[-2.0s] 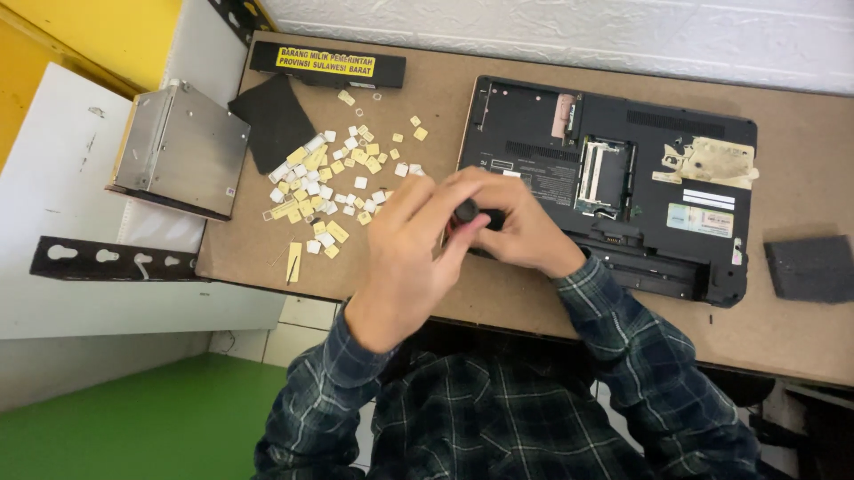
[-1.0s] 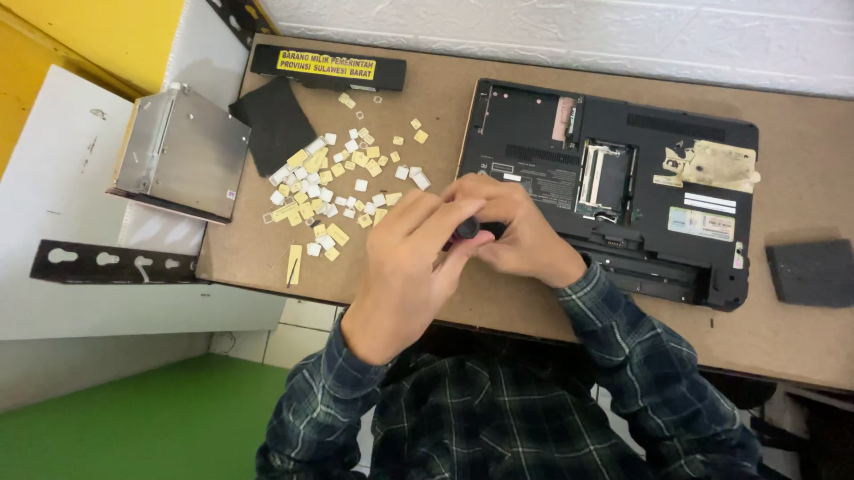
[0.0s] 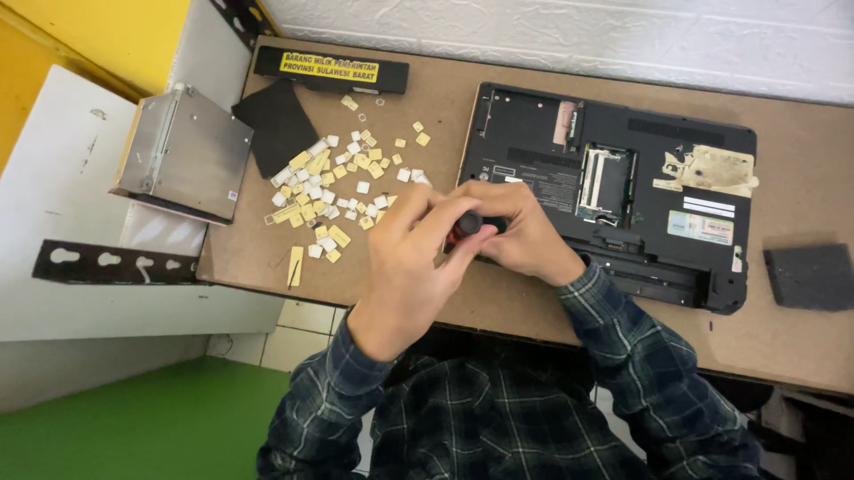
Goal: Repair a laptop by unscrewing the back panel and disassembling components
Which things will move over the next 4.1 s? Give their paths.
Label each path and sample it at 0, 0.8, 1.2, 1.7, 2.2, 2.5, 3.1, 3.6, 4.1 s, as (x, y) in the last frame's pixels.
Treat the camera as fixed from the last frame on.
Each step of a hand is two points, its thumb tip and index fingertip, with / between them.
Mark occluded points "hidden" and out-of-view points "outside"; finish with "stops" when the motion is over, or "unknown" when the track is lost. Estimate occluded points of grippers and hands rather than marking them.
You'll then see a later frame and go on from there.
left hand: (490, 227)/(475, 206) (482, 225)/(484, 189) (479, 227)/(483, 188) (483, 226)/(488, 184) (476, 228)/(479, 188) (473, 234)/(477, 190) (477, 233)/(473, 182) (482, 227)/(471, 185) (490, 232)/(474, 194)

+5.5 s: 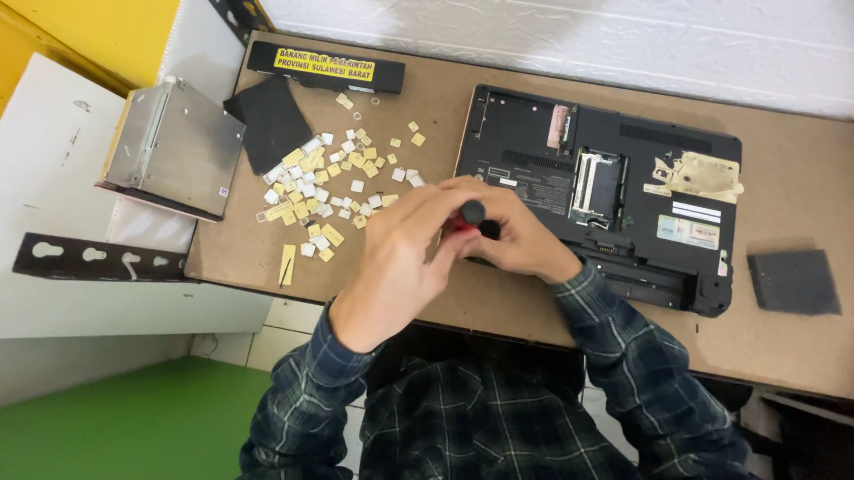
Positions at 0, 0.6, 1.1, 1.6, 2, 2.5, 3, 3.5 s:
red and black screwdriver: (463, 225) (451, 242) (410, 225) (387, 221) (341, 233) (448, 293) (398, 252) (429, 250)
left hand: (472, 229)/(481, 197) (466, 245)/(474, 220) (424, 221)/(412, 201) (384, 210)/(372, 192) (350, 222)/(350, 201) (480, 280)/(488, 283) (423, 245)/(427, 246) (449, 247)/(451, 256)
right hand: (456, 244)/(443, 236) (453, 255)/(424, 242) (504, 224)/(501, 205) (462, 246)/(457, 219) (464, 250)/(465, 219) (482, 295)/(471, 226) (492, 132)/(499, 102) (502, 99)/(510, 90)

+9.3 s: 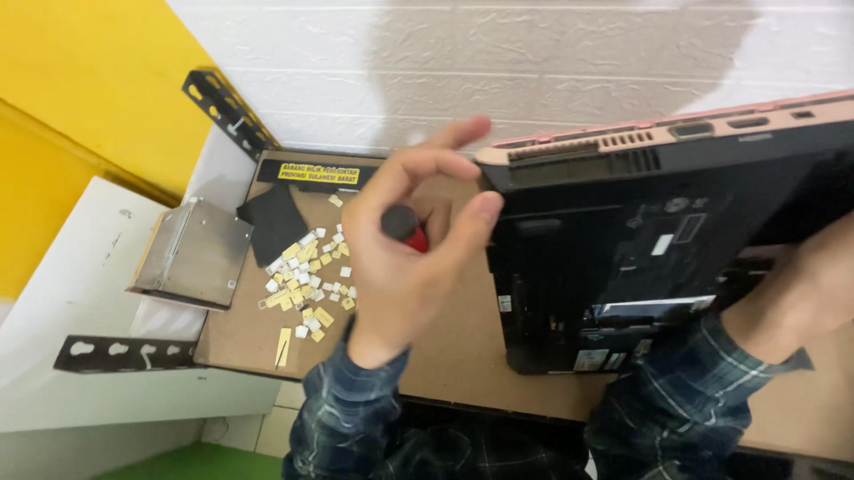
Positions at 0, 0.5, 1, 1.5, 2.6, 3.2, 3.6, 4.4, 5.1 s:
red and black screwdriver: (412, 237) (369, 219) (331, 291) (380, 330) (327, 278) (346, 285) (361, 311) (383, 319) (420, 304)
black laptop with pink trim: (674, 233) (612, 214) (515, 249) (537, 284) (541, 276) stops
left hand: (490, 197)/(472, 188) (447, 180)/(437, 140) (371, 264)/(373, 248) (400, 336)/(399, 317) (288, 230)/(293, 229) (389, 295)/(393, 285) (405, 316)/(403, 315) (415, 324)/(412, 324) (431, 322)/(414, 321)

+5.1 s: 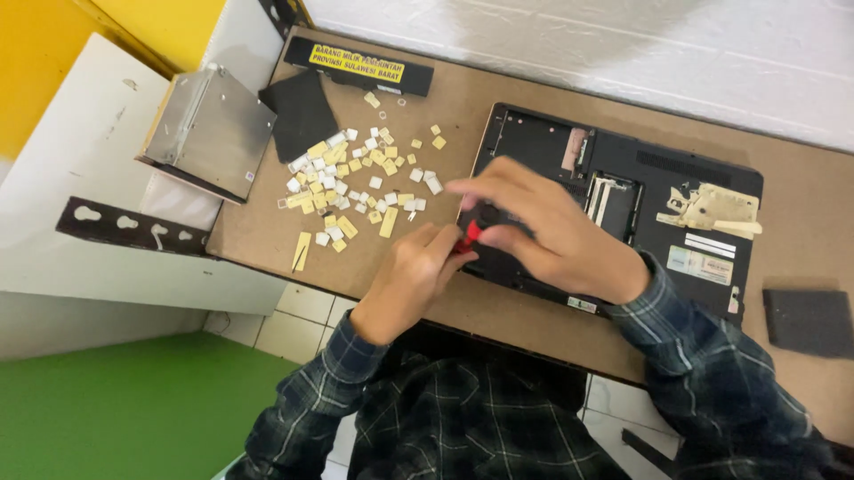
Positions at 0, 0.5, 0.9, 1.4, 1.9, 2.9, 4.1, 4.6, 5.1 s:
red and black screwdriver: (472, 232) (453, 238) (442, 246) (442, 236) (453, 230) (451, 239) (454, 235) stops
left hand: (473, 254)/(454, 250) (463, 255)/(453, 250) (456, 262)/(454, 259) (462, 257)/(463, 236) (456, 250)/(458, 244) (463, 255)/(470, 222) (461, 249)/(459, 234) (466, 248)/(452, 240) (465, 253)/(459, 243)
right hand: (485, 231)/(442, 187) (430, 263)/(439, 232) (434, 250)/(411, 230) (438, 234)/(423, 221) (440, 245)/(420, 222) (447, 237)/(429, 230) (443, 261)/(425, 194) (453, 248)/(428, 190) (454, 271)/(424, 185)

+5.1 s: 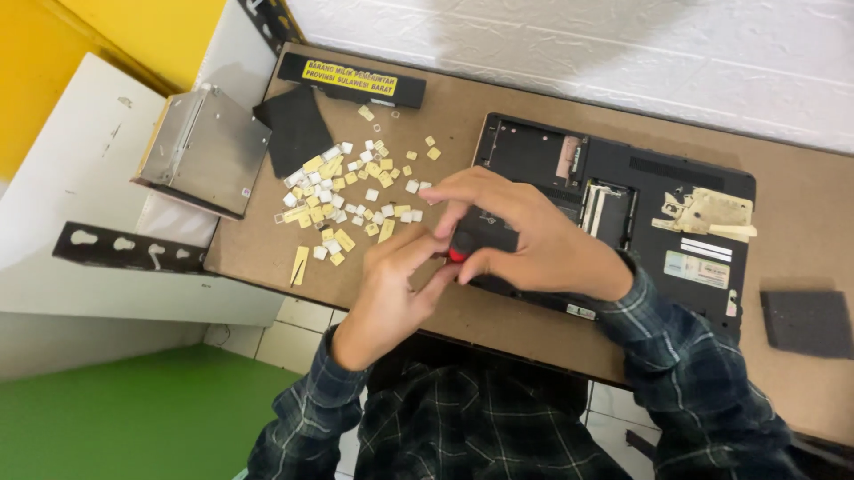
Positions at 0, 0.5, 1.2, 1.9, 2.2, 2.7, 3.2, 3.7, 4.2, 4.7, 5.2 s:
red and black screwdriver: (458, 251) (458, 250) (458, 254) (462, 251) (458, 253) (454, 257) (461, 251) (452, 252) (459, 248) (454, 253) (424, 250)
left hand: (464, 266)/(458, 257) (456, 264)/(467, 247) (471, 264)/(452, 260) (452, 263)/(463, 264) (460, 260)/(459, 245) (469, 262)/(448, 249) (460, 260)/(455, 256) (475, 264)/(450, 256) (443, 261)/(448, 272) (452, 258)/(442, 265) (445, 255)/(434, 251)
right hand: (453, 289)/(420, 204) (456, 261)/(419, 195) (447, 270)/(429, 198) (460, 252)/(419, 184) (445, 273)/(420, 200) (439, 273)/(421, 206) (443, 273)/(422, 187) (472, 239)/(427, 194) (444, 260)/(427, 196) (444, 280)/(425, 190) (484, 215)/(468, 195)

